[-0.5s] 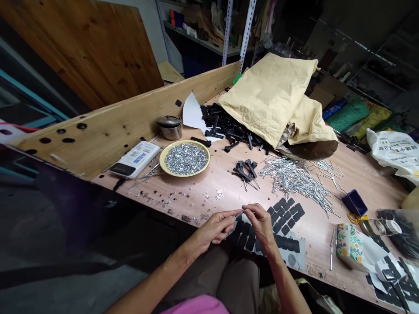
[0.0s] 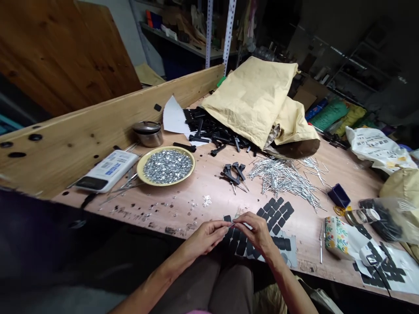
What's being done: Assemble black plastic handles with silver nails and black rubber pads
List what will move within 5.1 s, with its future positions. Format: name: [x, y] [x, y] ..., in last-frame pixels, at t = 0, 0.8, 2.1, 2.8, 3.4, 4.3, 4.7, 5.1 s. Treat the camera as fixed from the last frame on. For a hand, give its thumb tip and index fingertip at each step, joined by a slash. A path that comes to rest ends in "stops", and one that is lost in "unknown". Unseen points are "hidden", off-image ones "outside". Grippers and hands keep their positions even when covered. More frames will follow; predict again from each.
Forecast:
black plastic handle with silver nail: [230, 226] [234, 227] [267, 223] [271, 240] [270, 241] [272, 240] stops
left hand: [232, 226]/[235, 225] [229, 234]/[237, 229] [267, 224]/[268, 225] [280, 243]/[273, 248] [280, 248]/[270, 250] [272, 242]/[274, 246] [276, 242]/[276, 245] [279, 243]/[274, 247]
right hand: [236, 223]/[230, 222] [240, 228]/[235, 233] [276, 225]/[271, 221] [278, 239]/[273, 238] [279, 241]/[272, 242] [279, 240]/[274, 242] [278, 239]/[273, 240] [277, 237]/[271, 237]

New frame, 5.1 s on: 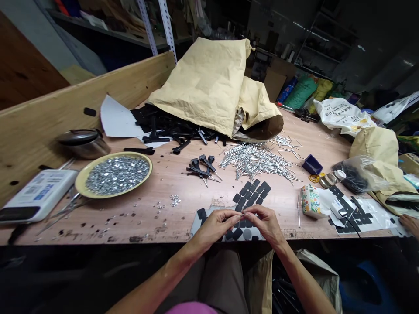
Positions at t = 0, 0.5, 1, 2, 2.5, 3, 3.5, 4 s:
black plastic handle with silver nail: [241, 215] [238, 217] [238, 220] [236, 220] [271, 197] [270, 194] [234, 202] [231, 201]
left hand: [244, 218]/[243, 223] [242, 217]/[241, 225] [243, 221]/[243, 228] [244, 206]/[245, 206] [235, 211]/[233, 199] [205, 220]/[206, 210] [236, 195]/[235, 198] [239, 196]/[236, 199]
right hand: [244, 213]/[241, 215] [244, 214]/[238, 217] [245, 219]/[237, 217] [238, 223]/[236, 215] [270, 196]/[267, 198] [269, 194]/[266, 197] [243, 196]/[239, 198] [253, 184]/[250, 187]

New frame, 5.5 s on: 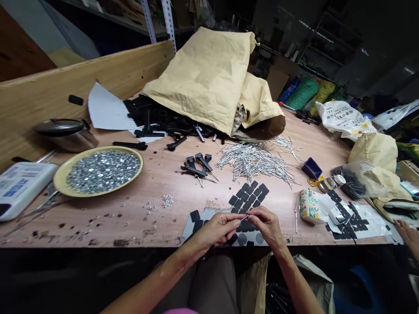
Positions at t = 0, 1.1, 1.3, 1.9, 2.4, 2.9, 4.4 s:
black plastic handle with silver nail: [241, 217] [243, 217] [240, 219] [241, 217] [240, 214] [244, 218] [259, 210]
left hand: [245, 220]/[247, 216] [241, 221]/[247, 220] [237, 222]/[244, 223] [235, 222]/[243, 219] [238, 217]/[244, 218] [245, 217]/[249, 221] [246, 207]/[243, 200]
right hand: [248, 215]/[245, 215] [247, 216]/[247, 218] [246, 217]/[242, 220] [245, 214]/[241, 220] [245, 211]/[241, 215] [251, 213]/[245, 215] [258, 207]/[255, 209]

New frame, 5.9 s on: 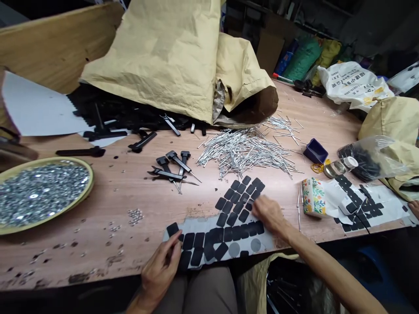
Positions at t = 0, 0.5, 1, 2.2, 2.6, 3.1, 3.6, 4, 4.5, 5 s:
black plastic handle with silver nail: [254, 201] [258, 194] [205, 253] outside outside outside [70, 305] [49, 280] [66, 272] [90, 266]
left hand: [177, 243]/[184, 232] [179, 239]/[189, 233] [188, 261]/[200, 248] [68, 303]/[89, 295] [63, 303]/[90, 295] [67, 305]/[92, 296] [69, 289]/[110, 261] [40, 274]/[85, 249] [57, 272]/[108, 246] [77, 271]/[124, 242]
right hand: [259, 195]/[259, 201] [255, 195]/[257, 200] [202, 251]/[210, 260] [188, 296]/[187, 296] [191, 293]/[190, 297] outside [137, 239]/[134, 237] [132, 240]/[131, 240] [102, 235]/[113, 228] [112, 249]/[110, 247]

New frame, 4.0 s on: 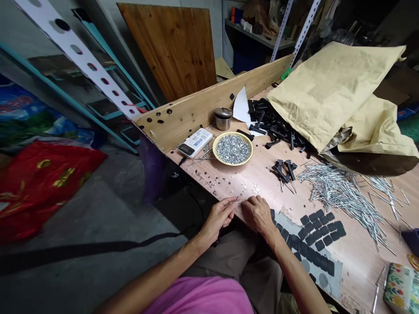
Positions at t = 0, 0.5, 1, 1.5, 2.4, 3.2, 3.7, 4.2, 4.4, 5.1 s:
black plastic handle with silver nail: [232, 206] [242, 209] [251, 213] [242, 208] [242, 198] [270, 219] [276, 228] [282, 239] [285, 241] [293, 251]
left hand: [240, 203]/[239, 199] [251, 208]/[252, 207] [259, 215]/[260, 211] [252, 204]/[252, 203] [252, 195]/[251, 195] [281, 223]/[279, 219] [287, 234]/[281, 221] [291, 250]/[288, 238] [293, 254]/[290, 242] [288, 256]/[297, 255]
right hand: [245, 208]/[242, 207] [256, 200]/[258, 199] [261, 213]/[260, 210] [261, 204]/[257, 208] [257, 185]/[253, 186] [282, 216]/[287, 214] [285, 237]/[281, 228] [293, 241]/[284, 235] [296, 247]/[287, 240] [303, 257]/[293, 252]

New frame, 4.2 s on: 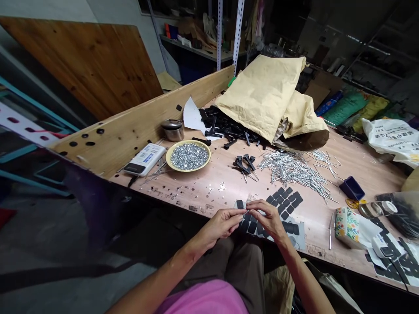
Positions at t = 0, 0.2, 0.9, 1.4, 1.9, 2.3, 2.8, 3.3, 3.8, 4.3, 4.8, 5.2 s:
black plastic handle with silver nail: [243, 213] [245, 213] [253, 219] [256, 224] [258, 224] [261, 217] [263, 216] [263, 220] [265, 220] [267, 218] [269, 219] [271, 225]
left hand: [248, 216]/[251, 212] [250, 219]/[252, 214] [250, 225]/[257, 221] [258, 225]/[261, 229] [261, 225]/[263, 231] [257, 222]/[265, 218] [261, 218]/[266, 217] [265, 221]/[268, 224] [267, 222]/[270, 225] [264, 222]/[270, 220] [264, 223]/[271, 222] [267, 230]/[273, 228]
right hand: [251, 210]/[244, 210] [253, 214]/[247, 212] [259, 219]/[254, 220] [265, 224]/[258, 223] [267, 223]/[261, 224] [267, 215]/[264, 221] [270, 215]/[263, 214] [271, 219]/[266, 219] [273, 220]/[267, 219] [273, 219]/[266, 217] [273, 222]/[268, 222] [275, 226]/[273, 232]

